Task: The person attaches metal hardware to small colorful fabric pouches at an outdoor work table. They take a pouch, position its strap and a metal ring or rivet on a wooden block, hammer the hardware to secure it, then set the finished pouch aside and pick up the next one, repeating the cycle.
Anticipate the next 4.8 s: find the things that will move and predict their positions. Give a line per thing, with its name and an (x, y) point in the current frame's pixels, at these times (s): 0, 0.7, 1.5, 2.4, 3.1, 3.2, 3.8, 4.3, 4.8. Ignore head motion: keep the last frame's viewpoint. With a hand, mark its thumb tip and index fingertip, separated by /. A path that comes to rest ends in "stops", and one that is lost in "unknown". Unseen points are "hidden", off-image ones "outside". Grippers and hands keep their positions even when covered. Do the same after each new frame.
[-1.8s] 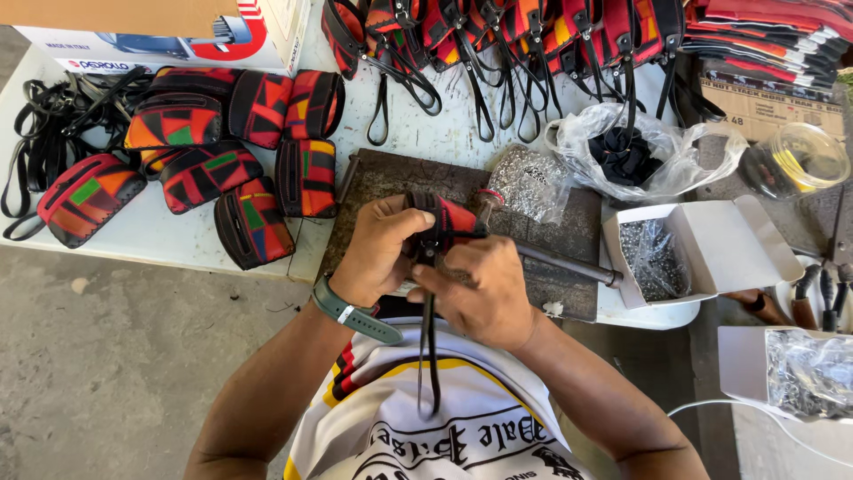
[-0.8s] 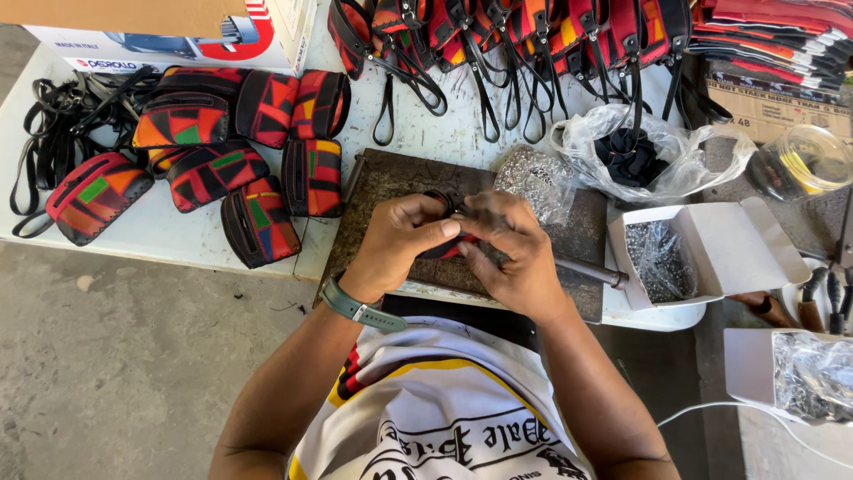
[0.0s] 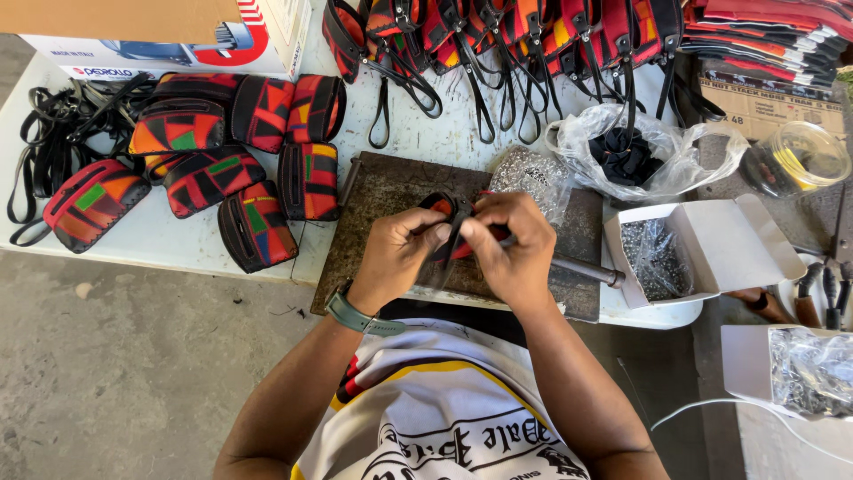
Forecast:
patchwork pouch with black wrist strap: (453, 229) (451, 232) (446, 227) (460, 226) (470, 227) (465, 240) (474, 211) (463, 270) (468, 270)
left hand: (448, 230)/(450, 226) (454, 228)/(450, 228) (434, 216)/(431, 220) (448, 191)/(445, 207) (457, 207)/(455, 214) (464, 215)/(465, 217) (481, 235)/(473, 227) (465, 239)/(471, 244) (452, 253)/(455, 252)
right hand: (458, 225)/(478, 219) (462, 229)/(471, 215) (657, 247)/(655, 253) (660, 250)/(663, 247) (483, 236)/(494, 224) (478, 224)/(500, 207) (493, 233)/(534, 191) (496, 250)/(510, 192) (479, 275)/(491, 226)

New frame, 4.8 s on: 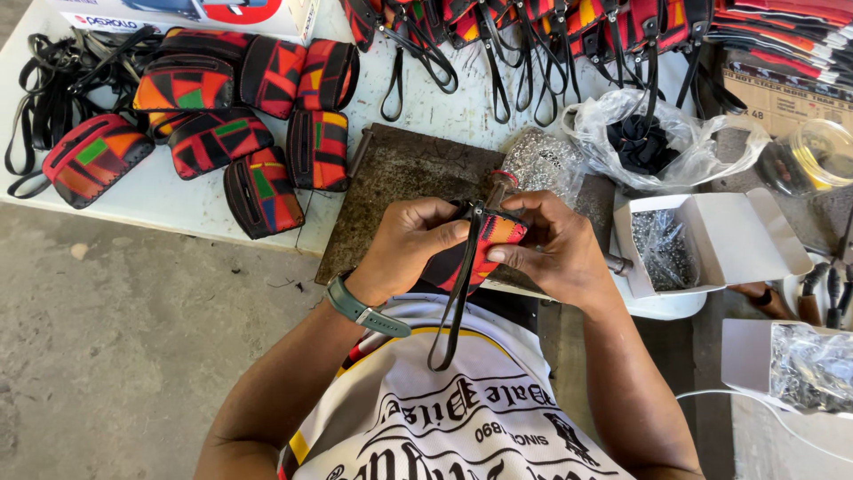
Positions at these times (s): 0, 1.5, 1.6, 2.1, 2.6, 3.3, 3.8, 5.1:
patchwork pouch with black wrist strap: (477, 248) (359, 302) (361, 316) (350, 297) (358, 301) (375, 293) (373, 288) (367, 300)
metal-handled claw hammer: (504, 187) (504, 187) (504, 187) (504, 187) (504, 187) (521, 226) (515, 155) (512, 195)
steel rivet punch: (360, 152) (305, 286) (306, 277) (313, 225) (346, 266) (358, 269) (360, 266) (332, 255)
left hand: (462, 230)/(465, 230) (312, 275)/(322, 269) (351, 245)/(368, 228) (334, 233)/(331, 224) (359, 278)/(358, 270) (366, 279)/(364, 263) (367, 274)/(367, 260) (345, 262)/(346, 253)
right hand: (489, 253)/(503, 205) (392, 333)/(380, 312) (391, 336)/(382, 313) (380, 329)/(366, 312) (381, 325)/(365, 313) (523, 228)/(541, 215) (477, 196)/(488, 180) (520, 220)/(530, 183)

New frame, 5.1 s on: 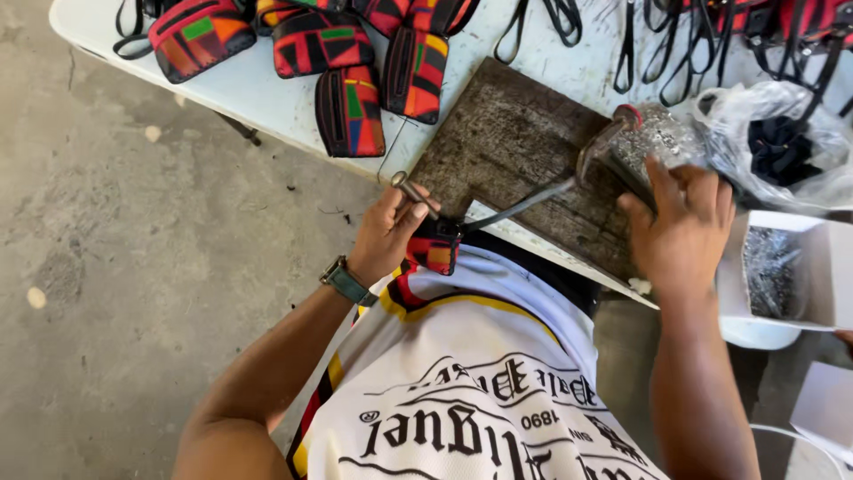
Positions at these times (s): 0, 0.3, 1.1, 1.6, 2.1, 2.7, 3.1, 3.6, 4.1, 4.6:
patchwork pouch with black wrist strap: (435, 248) (435, 248) (430, 236) (440, 244) (431, 241) (433, 244) (428, 233) stops
steel rivet punch: (414, 195) (409, 193) (265, 139) (431, 203) (410, 182) (416, 194) (430, 261) (434, 253) (432, 242) (435, 246)
left hand: (423, 205)/(424, 196) (418, 202)/(418, 194) (281, 136)/(279, 133) (443, 219)/(444, 208) (416, 189)/(417, 180) (427, 202)/(426, 192) (430, 273)/(437, 255) (440, 269)/(443, 246) (438, 262)/(441, 233) (438, 264)/(443, 235)
right hand: (618, 205)/(646, 168) (442, 290)/(454, 251) (430, 270)/(424, 259) (437, 264)/(451, 249) (442, 270)/(462, 236) (460, 212)/(465, 207) (461, 215)/(470, 196) (464, 210)/(471, 194) (461, 210)/(469, 194) (456, 216)/(457, 209)

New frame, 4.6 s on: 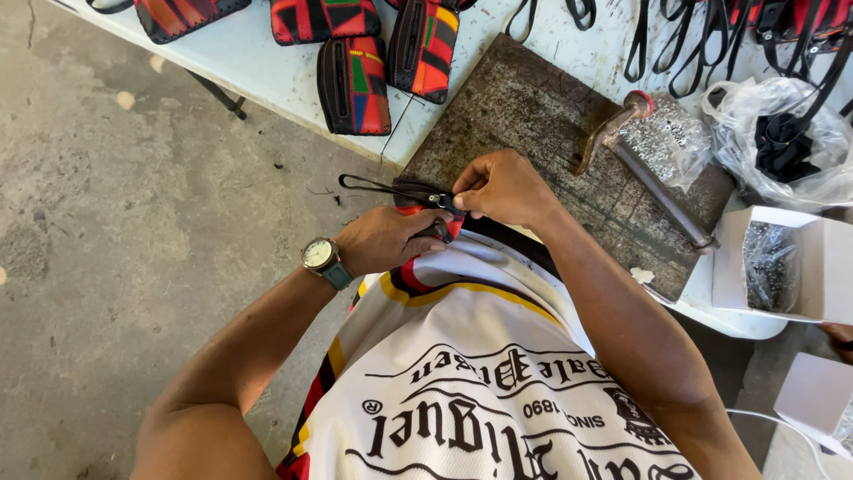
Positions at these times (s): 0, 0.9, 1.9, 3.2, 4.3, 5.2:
patchwork pouch with black wrist strap: (429, 211) (424, 209) (439, 222) (444, 225) (451, 209) (442, 226)
metal-handled claw hammer: (644, 175) (644, 175) (644, 175) (631, 163) outside (631, 203)
steel rivet punch: (437, 231) (430, 231) (430, 180) (453, 197) (461, 183) (414, 191)
left hand: (440, 250)/(445, 220) (440, 251)/(444, 218) (447, 194)/(439, 185) (450, 212)/(449, 201) (458, 195)/(456, 183) (435, 202)/(434, 187)
right hand: (459, 201)/(460, 194) (472, 231)/(453, 199) (474, 252)/(458, 203) (629, 188)/(650, 169) (671, 180)/(702, 140) (527, 244)/(543, 200)

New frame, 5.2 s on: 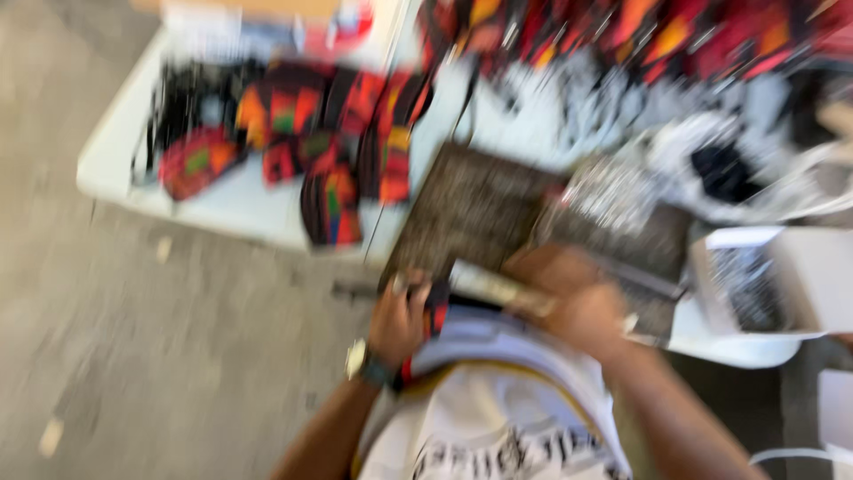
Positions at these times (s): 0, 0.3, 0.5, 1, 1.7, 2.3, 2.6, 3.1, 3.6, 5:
patchwork pouch with black wrist strap: (435, 309) (429, 305) (444, 288) (509, 214) (541, 230) (544, 257) (526, 260) (512, 246) (526, 142) (478, 3)
red patchwork pouch without strap: (407, 97) (407, 97) (407, 97) (407, 97) (407, 97) (407, 97) (407, 97) (407, 97) (407, 97) (420, 83)
steel rivet punch: (401, 284) (394, 264) (414, 250) (417, 227) (422, 183) stops
left hand: (423, 289)/(421, 275) (417, 270)/(411, 261) (429, 247)/(419, 241) (438, 162)/(413, 169) (525, 233)/(529, 194) (531, 241)/(528, 217) (517, 242)/(515, 222) (505, 208)/(513, 206) (517, 177)/(512, 156) (410, 71)/(401, 73)
right hand: (512, 312)/(516, 269) (439, 304)/(428, 289) (436, 286)/(431, 269) (557, 241)/(601, 185) (587, 190)/(563, 189) (564, 202)/(572, 180) (571, 199)/(562, 193) (564, 251)/(588, 189) (547, 187)/(548, 174) (578, 280)/(584, 248)

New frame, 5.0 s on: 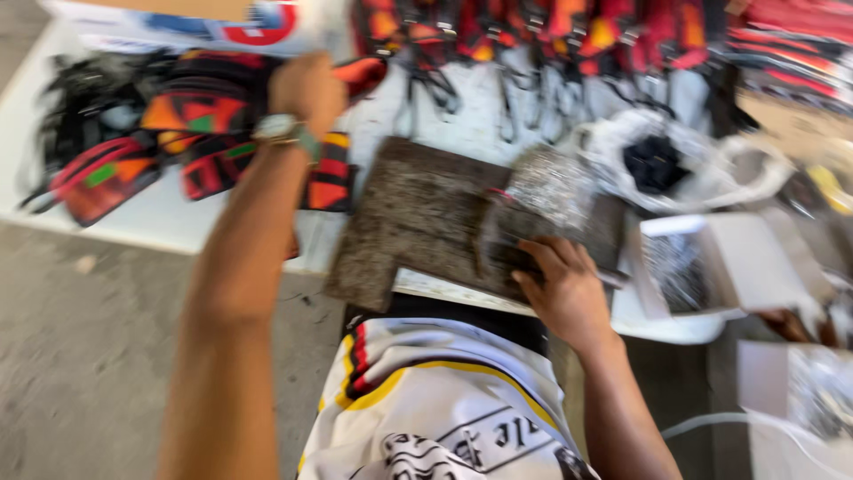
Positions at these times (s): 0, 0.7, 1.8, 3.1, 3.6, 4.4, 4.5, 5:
red patchwork pouch without strap: (355, 77) (430, 196) (451, 246) (494, 223) (487, 225) (440, 236) stops
left hand: (340, 65)/(330, 67) (435, 156)/(424, 152) (454, 233)/(431, 189) (509, 201)/(493, 185) (502, 233)/(488, 207) (452, 229)/(439, 214) stops
right hand: (520, 276)/(524, 244) (564, 181)/(565, 174) (549, 188)/(545, 184) (516, 225)/(549, 209) (508, 244)/(535, 220) (550, 186)/(559, 181) (556, 177)/(560, 176) (565, 165)/(565, 164)

